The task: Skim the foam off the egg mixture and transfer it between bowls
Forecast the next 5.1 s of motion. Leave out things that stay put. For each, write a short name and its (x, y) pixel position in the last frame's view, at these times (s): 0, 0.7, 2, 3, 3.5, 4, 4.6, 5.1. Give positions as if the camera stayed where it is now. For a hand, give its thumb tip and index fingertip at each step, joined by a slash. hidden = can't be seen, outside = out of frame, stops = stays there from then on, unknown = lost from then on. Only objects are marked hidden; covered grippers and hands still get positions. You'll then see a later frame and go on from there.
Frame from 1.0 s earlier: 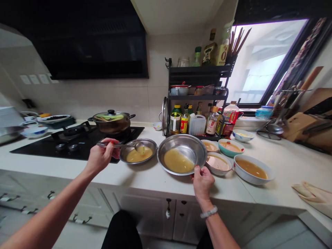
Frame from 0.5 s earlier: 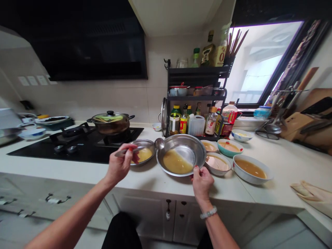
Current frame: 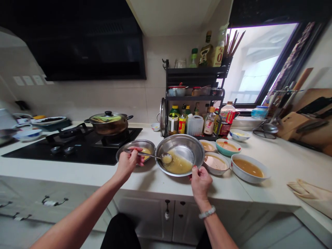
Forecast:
small steel ladle: (150, 156) (120, 146) (147, 154) (141, 151) (151, 156) (136, 149) (123, 152) (151, 158)
left hand: (140, 150)/(142, 150) (111, 146)/(114, 144) (134, 150)/(136, 149) (131, 156)/(135, 153) (141, 151)/(143, 151) (126, 148)/(128, 146) (117, 157)/(120, 154) (144, 160)/(146, 158)

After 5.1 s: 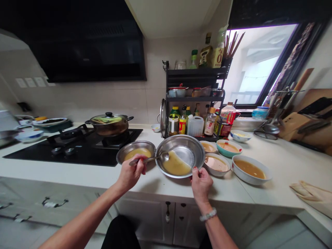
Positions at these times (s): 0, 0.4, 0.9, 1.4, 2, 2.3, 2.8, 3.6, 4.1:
small steel ladle: (151, 159) (149, 157) (131, 150) (120, 154) (147, 157) (154, 161) (145, 157) (124, 153) (119, 152)
left hand: (144, 161)/(147, 159) (138, 151)/(140, 152) (118, 148)/(120, 146) (115, 158)/(118, 155) (140, 161)/(144, 159) (144, 157)/(146, 158) (133, 152)/(134, 152) (110, 153)/(112, 151) (110, 153)/(113, 151)

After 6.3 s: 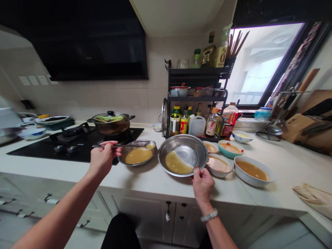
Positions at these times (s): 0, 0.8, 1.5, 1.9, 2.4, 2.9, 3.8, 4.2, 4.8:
small steel ladle: (127, 146) (141, 150) (155, 157) (151, 155) (150, 153) (136, 150) (120, 150) (131, 148) (151, 152)
left hand: (114, 145)/(117, 143) (132, 153)/(137, 151) (148, 151)/(148, 152) (142, 150)/(143, 150) (140, 149)/(141, 149) (127, 148)/(128, 147) (114, 153)/(118, 151) (122, 148)/(125, 147) (143, 149)/(146, 149)

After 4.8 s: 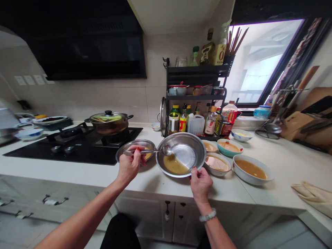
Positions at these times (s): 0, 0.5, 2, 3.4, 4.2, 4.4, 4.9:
small steel ladle: (149, 151) (153, 156) (129, 147) (146, 153) (116, 149) (117, 148) (138, 149)
left hand: (141, 148)/(144, 149) (145, 151)/(147, 152) (121, 150)/(125, 148) (135, 148)/(135, 148) (106, 149)/(109, 147) (110, 152)/(113, 147) (130, 153)/(133, 150)

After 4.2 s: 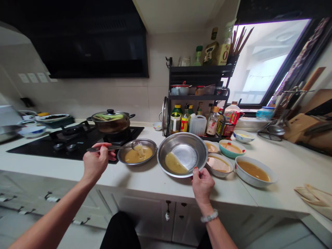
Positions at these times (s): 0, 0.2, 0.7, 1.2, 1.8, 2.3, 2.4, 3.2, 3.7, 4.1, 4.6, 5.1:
small steel ladle: (118, 147) (119, 147) (140, 148) (156, 156) (152, 156) (128, 148) (125, 148) (136, 150) (149, 157) (155, 157) (146, 153) (119, 151)
left hand: (109, 147)/(111, 145) (112, 150)/(115, 146) (133, 152)/(136, 149) (153, 161)/(155, 159) (139, 149)/(139, 149) (117, 147)/(117, 145) (113, 147)/(114, 146) (126, 152)/(130, 150) (142, 158)/(146, 156) (148, 154)/(150, 154) (134, 148)/(135, 148) (108, 149)/(112, 148)

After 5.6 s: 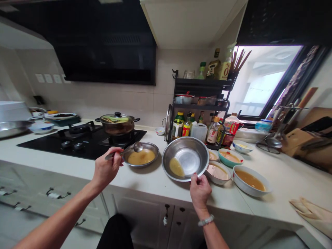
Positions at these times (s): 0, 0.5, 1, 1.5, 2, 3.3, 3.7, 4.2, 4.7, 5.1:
small steel ladle: (126, 151) (162, 160) (159, 160) (142, 150) (129, 153) (158, 160) (146, 153) (124, 152) (131, 150) (150, 155)
left hand: (119, 153)/(122, 152) (156, 161)/(159, 161) (151, 152)/(152, 152) (134, 147)/(135, 146) (122, 156)/(125, 155) (149, 153)/(150, 153) (135, 149)/(136, 148) (116, 150)/(118, 149) (124, 154)/(127, 151) (142, 158)/(146, 157)

